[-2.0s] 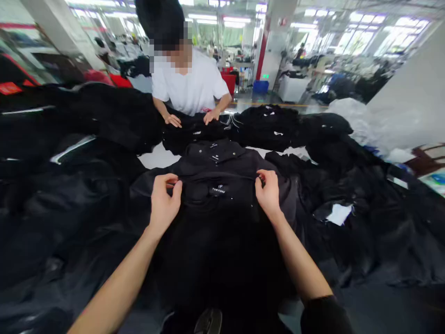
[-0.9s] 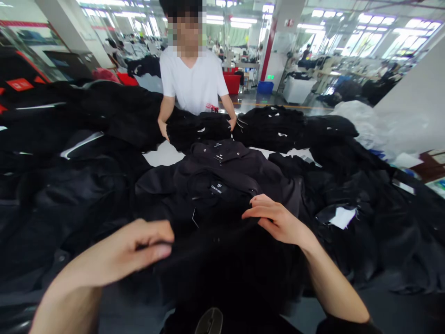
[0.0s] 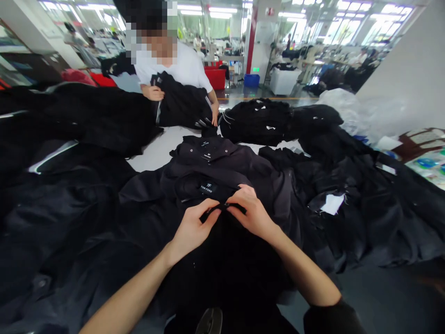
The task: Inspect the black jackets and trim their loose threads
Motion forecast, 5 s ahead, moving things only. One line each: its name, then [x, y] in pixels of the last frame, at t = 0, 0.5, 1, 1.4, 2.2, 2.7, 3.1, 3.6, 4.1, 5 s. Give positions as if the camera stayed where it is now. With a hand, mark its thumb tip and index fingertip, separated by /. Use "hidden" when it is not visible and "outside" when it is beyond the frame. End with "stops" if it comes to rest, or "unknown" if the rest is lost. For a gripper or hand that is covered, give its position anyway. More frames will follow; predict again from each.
black jacket: [219, 243] [214, 242] [214, 236] [213, 234] [217, 235] [217, 237] [216, 239] stops
left hand: [219, 209]/[223, 209] [209, 184]/[214, 180] [217, 179]/[213, 182] [217, 190]/[213, 194] [223, 195]/[213, 195] [223, 198]/[214, 198] [218, 207]/[212, 205] [222, 205]/[212, 204] [221, 204]/[211, 205] [223, 210]/[217, 211]
right hand: [228, 207]/[226, 205] [220, 207]/[216, 207] [225, 195]/[223, 195] [221, 196]/[219, 198] [226, 200]/[228, 202] [226, 201]/[228, 204] [228, 204]/[228, 207] [227, 208]/[228, 210] [226, 206]/[228, 210] [226, 210]/[227, 212]

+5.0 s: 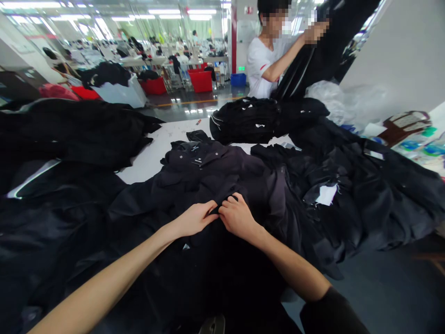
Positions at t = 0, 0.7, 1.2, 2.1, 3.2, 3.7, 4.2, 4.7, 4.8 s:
black jacket: [212, 248] [213, 249] [213, 251] [212, 252] [214, 239] [216, 231] stops
left hand: [217, 215]/[211, 217] [214, 215]/[220, 211] [212, 207]/[216, 205] [176, 203]/[179, 204] [174, 176]/[173, 181] [185, 179]/[183, 174] [201, 179]/[202, 180] [208, 180]/[202, 186] [204, 179]/[203, 182]
right hand: [220, 215]/[222, 216] [219, 213]/[213, 203] [216, 206]/[210, 205] [226, 188]/[221, 187] [230, 173]/[227, 171] [237, 168]/[236, 164] [230, 191]/[235, 194] [229, 189]/[229, 193] [228, 192]/[227, 197]

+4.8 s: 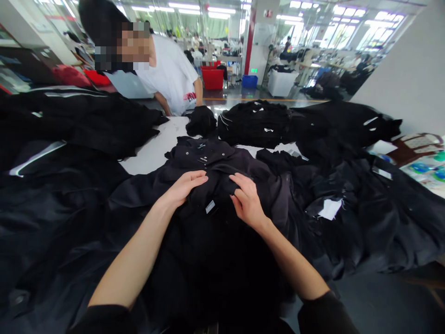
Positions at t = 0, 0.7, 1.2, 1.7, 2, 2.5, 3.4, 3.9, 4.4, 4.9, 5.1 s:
black jacket: [217, 234] [216, 236] [216, 236] [217, 237] [217, 238] [216, 240] [216, 239] [215, 242] [212, 245] stops
left hand: [210, 180]/[209, 182] [213, 183]/[214, 182] [215, 184]/[215, 185] [221, 196]/[217, 199] [222, 198]/[221, 200] [224, 200]/[224, 201] [219, 200]/[222, 195] [213, 203]/[213, 197] [192, 191]/[191, 195] [199, 199]/[198, 202] [198, 199]/[198, 201]
right hand: [233, 196]/[232, 201] [228, 197]/[230, 202] [226, 199]/[226, 202] [226, 199]/[226, 203] [227, 200]/[228, 204] [227, 200]/[229, 207] [226, 200]/[220, 190] [227, 193]/[222, 189] [227, 187]/[222, 178] [222, 201]/[220, 196] [219, 203]/[218, 190]

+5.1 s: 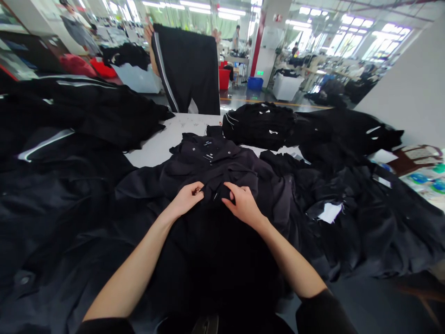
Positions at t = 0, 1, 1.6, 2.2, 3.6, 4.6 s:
left hand: [204, 194]/[204, 196] [206, 200]/[203, 203] [210, 204]/[201, 208] [205, 193]/[200, 198] [210, 198]/[203, 205] [210, 197]/[207, 205]
right hand: [224, 199]/[224, 186] [297, 201]/[295, 204] [246, 197]/[239, 195] [224, 200]/[217, 200] [221, 207]/[215, 207] [218, 206]/[211, 207]

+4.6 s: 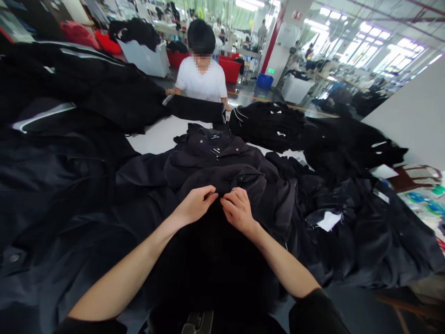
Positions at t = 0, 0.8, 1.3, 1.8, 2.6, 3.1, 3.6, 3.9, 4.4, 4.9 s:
black jacket: [219, 235] [220, 234] [222, 231] [219, 235] [219, 234] [226, 240] [224, 247] [225, 240] [221, 227] [221, 225]
left hand: [218, 194]/[214, 201] [214, 190]/[211, 195] [200, 171]/[199, 176] [205, 178]/[203, 183] [205, 193]/[207, 193] [223, 223]/[218, 213] [216, 214]/[216, 218] [214, 198]/[208, 187] [205, 178]/[207, 187] [207, 183]/[210, 189]
right hand: [224, 203]/[218, 204] [223, 205]/[217, 207] [252, 201]/[244, 196] [217, 208]/[206, 208] [229, 223]/[220, 218] [244, 194]/[240, 182] [256, 176]/[246, 171] [251, 171]/[244, 167] [241, 152]/[239, 143] [228, 188]/[230, 183]

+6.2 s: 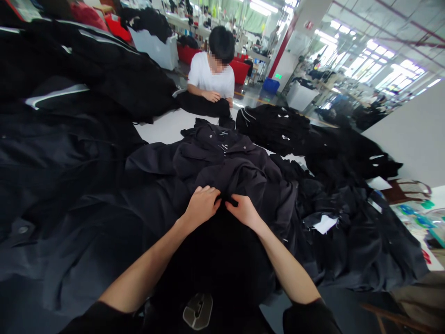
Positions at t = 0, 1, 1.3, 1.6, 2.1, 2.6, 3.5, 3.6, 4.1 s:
right hand: [227, 202]/[232, 208] [224, 204]/[229, 211] [226, 203]/[224, 208] [225, 203]/[220, 205] [226, 203]/[227, 209] [226, 203]/[228, 210] [225, 202]/[227, 209] stops

